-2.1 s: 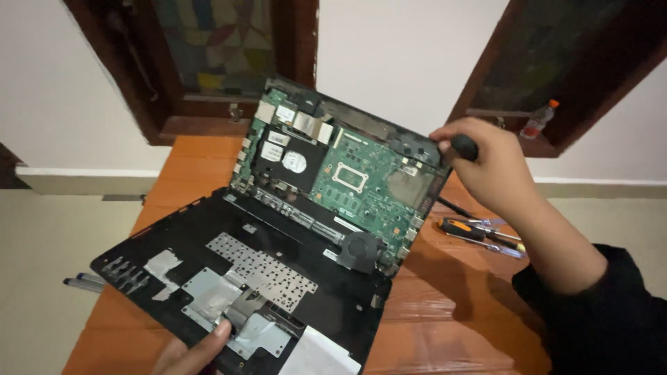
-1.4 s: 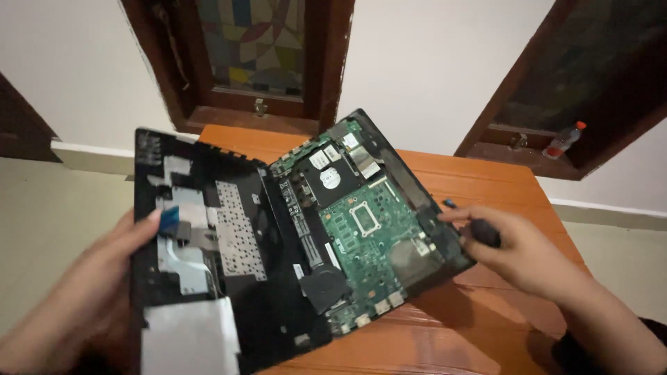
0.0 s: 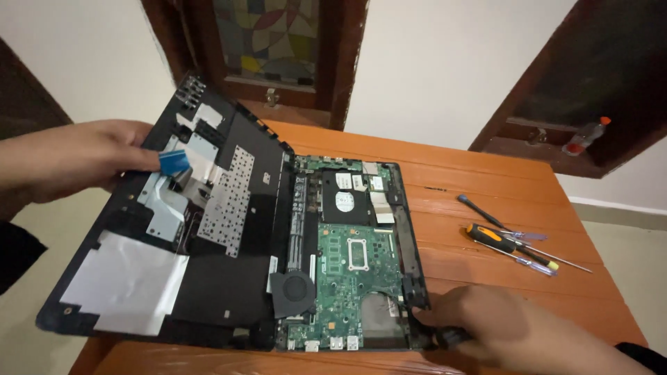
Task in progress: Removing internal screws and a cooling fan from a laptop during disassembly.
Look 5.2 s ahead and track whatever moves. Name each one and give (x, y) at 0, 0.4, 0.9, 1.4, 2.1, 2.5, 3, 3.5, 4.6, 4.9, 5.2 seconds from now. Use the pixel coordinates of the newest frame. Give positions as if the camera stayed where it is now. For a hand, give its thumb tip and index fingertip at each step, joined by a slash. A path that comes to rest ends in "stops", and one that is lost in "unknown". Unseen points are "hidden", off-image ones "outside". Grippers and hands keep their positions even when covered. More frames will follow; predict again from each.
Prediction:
opened black laptop: (283, 245) (255, 219) (274, 203) (288, 215) (306, 224) (306, 223) (297, 218) stops
small cooling fan: (293, 292) (233, 263) (228, 229) (248, 211) (252, 216) (250, 214) (244, 216) (259, 232) (322, 272) (322, 273) (315, 282)
black-handled screwdriver: (448, 335) outside outside outside (360, 374) (354, 362) (359, 371) outside (335, 372) outside (335, 337)
left hand: (182, 162)/(186, 173) (202, 107)/(211, 123) (287, 100)/(313, 107) (358, 112)/(374, 122) (364, 111)/(368, 116) (377, 98)/(375, 87) (249, 177)/(255, 171) (256, 261)/(253, 223) (315, 247)/(352, 268) (316, 248)/(348, 275) (313, 258)/(346, 287)
right hand: (422, 350)/(434, 344) (363, 374)/(343, 342) (302, 370)/(305, 351) outside outside outside outside outside outside outside/(421, 361) (320, 368)/(320, 352)

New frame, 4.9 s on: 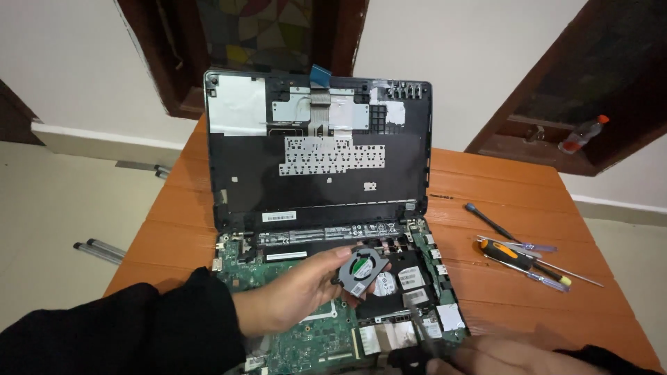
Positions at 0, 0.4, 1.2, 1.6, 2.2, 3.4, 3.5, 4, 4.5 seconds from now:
small cooling fan: (362, 271) (362, 282) (364, 278) (367, 285) (368, 282) (363, 280) (364, 280) (369, 278) hidden
black-handled screwdriver: (415, 356) (402, 326) (405, 326) (398, 330) (387, 337) (401, 325) (401, 325) (395, 331) (482, 283)
left hand: (346, 249)/(383, 263) (352, 260)/(387, 275) (346, 254)/(382, 279) (353, 260)/(379, 275) (350, 265)/(390, 272) (346, 260)/(389, 270) (347, 260)/(388, 271) (349, 258)/(373, 292) (378, 329)/(399, 278)
right hand: (510, 325)/(480, 317) (400, 360)/(397, 346) (451, 350)/(402, 350) (394, 356)/(385, 353) (403, 362)/(379, 350) (400, 353)/(394, 343) (400, 353)/(395, 341) (414, 351)/(389, 336) (416, 349)/(416, 306)

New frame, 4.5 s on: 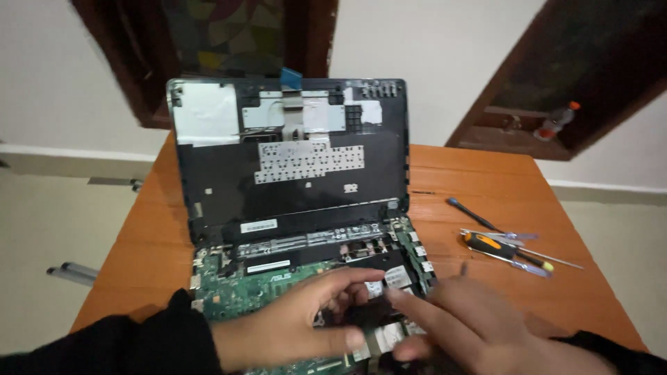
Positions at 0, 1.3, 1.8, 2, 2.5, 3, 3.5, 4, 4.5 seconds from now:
black-handled screwdriver: (462, 277) (478, 242) (519, 271) (520, 263) (507, 298) (495, 311) (498, 320) (502, 322) (521, 299)
left hand: (360, 333)/(381, 278) outside/(387, 373) (391, 371)/(381, 371) outside outside outside outside/(380, 374) outside outside/(388, 373)
right hand: (402, 348)/(398, 306) (467, 254)/(467, 213) (521, 288)/(575, 274) (533, 273)/(557, 254) (521, 290)/(522, 269) (509, 312)/(505, 289) (530, 330)/(499, 307) (499, 335)/(515, 316) (531, 308)/(505, 300)

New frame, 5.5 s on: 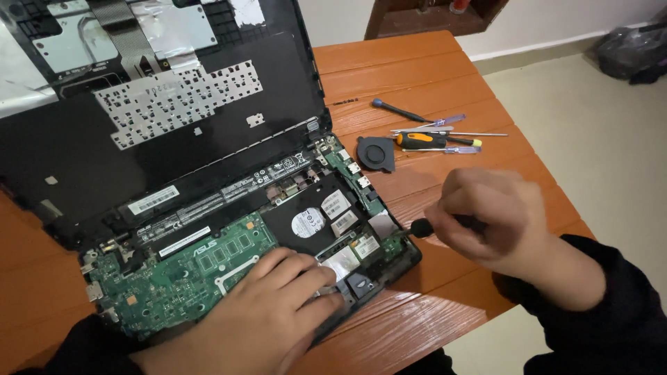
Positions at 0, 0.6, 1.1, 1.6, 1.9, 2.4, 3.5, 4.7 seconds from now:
black-handled screwdriver: (427, 226) (419, 220) (415, 238) (425, 215) (421, 217) (422, 249) (428, 218) (426, 199)
left hand: (338, 335)/(338, 302) (327, 315)/(338, 300) (333, 361)/(341, 300) (318, 322)/(338, 305) (315, 323)/(339, 304) (316, 322)/(344, 305) (423, 229)/(416, 209) (420, 212)/(418, 219)
right hand: (427, 211)/(450, 212) (439, 220)/(439, 218) (458, 255)/(415, 266) (434, 198)/(460, 194) (520, 250)/(439, 216) (455, 250)/(414, 258) (436, 221)/(428, 228) (474, 191)/(434, 215)

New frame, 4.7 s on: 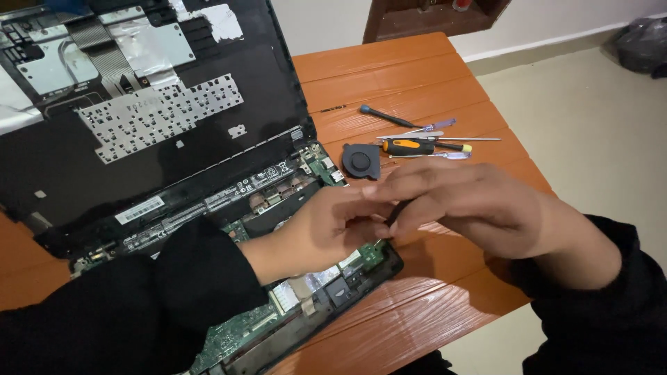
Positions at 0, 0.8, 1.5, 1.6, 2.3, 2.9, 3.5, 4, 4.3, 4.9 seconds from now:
black-handled screwdriver: (396, 216) (401, 224) (395, 237) (392, 234) (392, 226) (396, 232) (401, 231) (404, 230) (401, 233) (403, 222)
left hand: (394, 227)/(395, 233) (396, 235)/(407, 221) (411, 252)/(381, 235) (402, 251)/(392, 228) (405, 250)/(375, 231) (408, 253)/(391, 238) (400, 247)/(385, 235) (395, 233)/(386, 236) (393, 242)/(398, 229) (387, 231)/(394, 227)
right hand: (435, 211)/(397, 235) (435, 219)/(416, 227) (423, 246)/(395, 225) (427, 229)/(393, 224) (415, 234)/(406, 217) (418, 265)/(420, 228) (446, 222)/(425, 235) (430, 229)/(429, 227) (448, 230)/(422, 239) (444, 210)/(428, 206)

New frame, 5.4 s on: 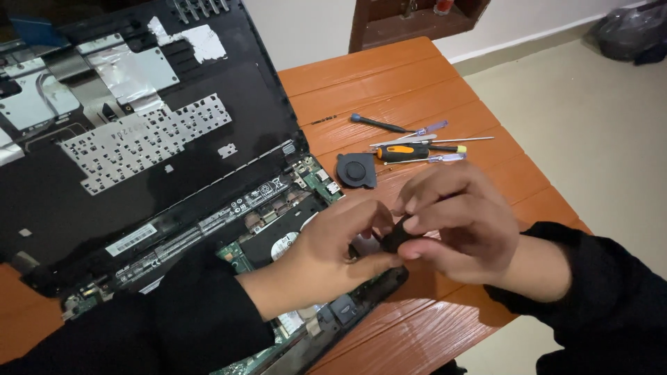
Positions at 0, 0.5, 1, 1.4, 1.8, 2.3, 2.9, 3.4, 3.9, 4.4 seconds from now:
black-handled screwdriver: (396, 236) (395, 245) (408, 239) (402, 243) (403, 242) (399, 253) (419, 210) (402, 235) (398, 237) (400, 252)
left hand: (403, 259)/(387, 238) (403, 260)/(386, 244) (390, 243)/(406, 240) (401, 258)/(402, 231) (395, 254)/(404, 244) (405, 262)/(384, 249) (365, 241)/(388, 237) (363, 236)/(381, 234) (354, 235)/(379, 236) (358, 238)/(373, 242)
right hand: (409, 244)/(413, 225) (449, 245)/(415, 253) (448, 230)/(437, 232) (428, 261)/(409, 232) (413, 252)/(404, 229) (420, 273)/(393, 246) (455, 195)/(440, 176) (424, 230)/(406, 215) (425, 230)/(403, 221) (447, 277)/(410, 264)

